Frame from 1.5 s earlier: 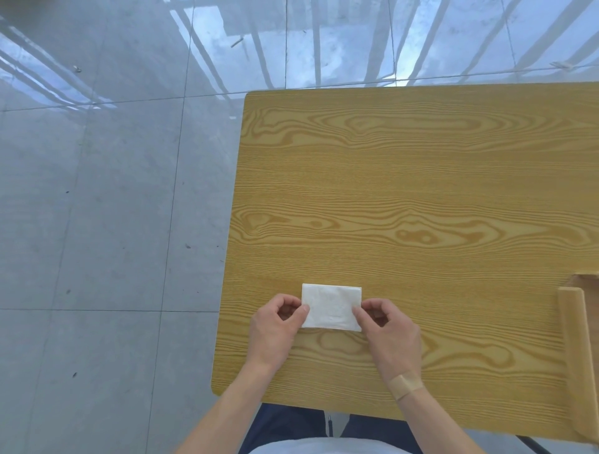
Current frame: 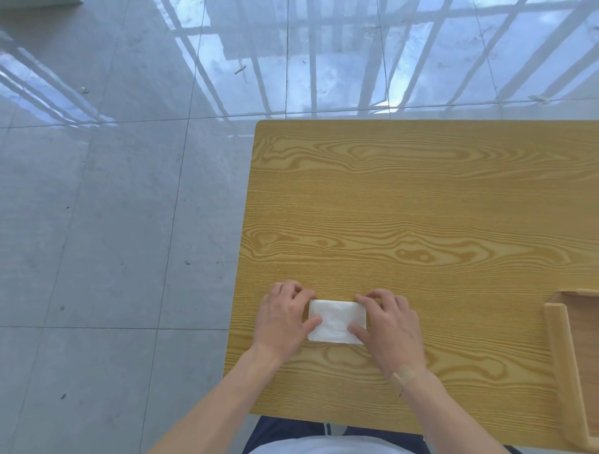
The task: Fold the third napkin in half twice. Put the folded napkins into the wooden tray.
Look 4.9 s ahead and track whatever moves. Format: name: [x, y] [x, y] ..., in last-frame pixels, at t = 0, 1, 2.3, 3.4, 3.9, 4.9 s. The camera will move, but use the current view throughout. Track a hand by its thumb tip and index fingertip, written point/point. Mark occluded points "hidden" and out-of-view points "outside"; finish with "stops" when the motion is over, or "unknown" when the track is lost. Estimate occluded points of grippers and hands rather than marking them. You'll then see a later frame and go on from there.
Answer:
stack of folded white napkins: [337, 321] [337, 331] [345, 324] outside outside outside
left hand: [321, 315]/[313, 294] [313, 327]/[316, 323] [319, 317]/[323, 312] outside outside outside
right hand: [352, 330]/[358, 302] [351, 339]/[354, 327] [365, 332]/[369, 327] outside outside outside

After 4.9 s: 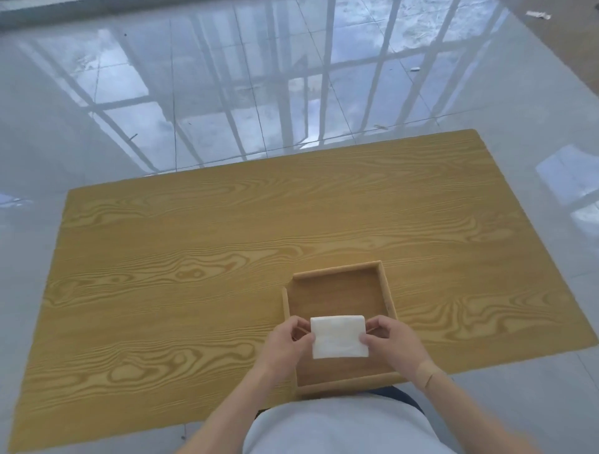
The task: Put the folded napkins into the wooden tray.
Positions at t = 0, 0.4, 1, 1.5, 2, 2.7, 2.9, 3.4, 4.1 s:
stack of folded white napkins: [339, 337] [348, 337] [346, 331] [345, 330] [343, 330] [346, 350] stops
left hand: [314, 336]/[315, 334] [325, 335]/[325, 334] [328, 343]/[315, 313] [327, 351]/[319, 311] [324, 350]/[318, 313] [330, 373]/[320, 332] [329, 375]/[319, 333] [326, 373]/[318, 331] [328, 369]/[319, 326]
right hand: [361, 336]/[362, 334] [367, 333]/[367, 330] [369, 343]/[369, 309] [369, 349]/[359, 308] [365, 348]/[357, 309] [373, 370]/[364, 332] [372, 371]/[363, 330] [370, 370]/[362, 329] [371, 363]/[363, 323]

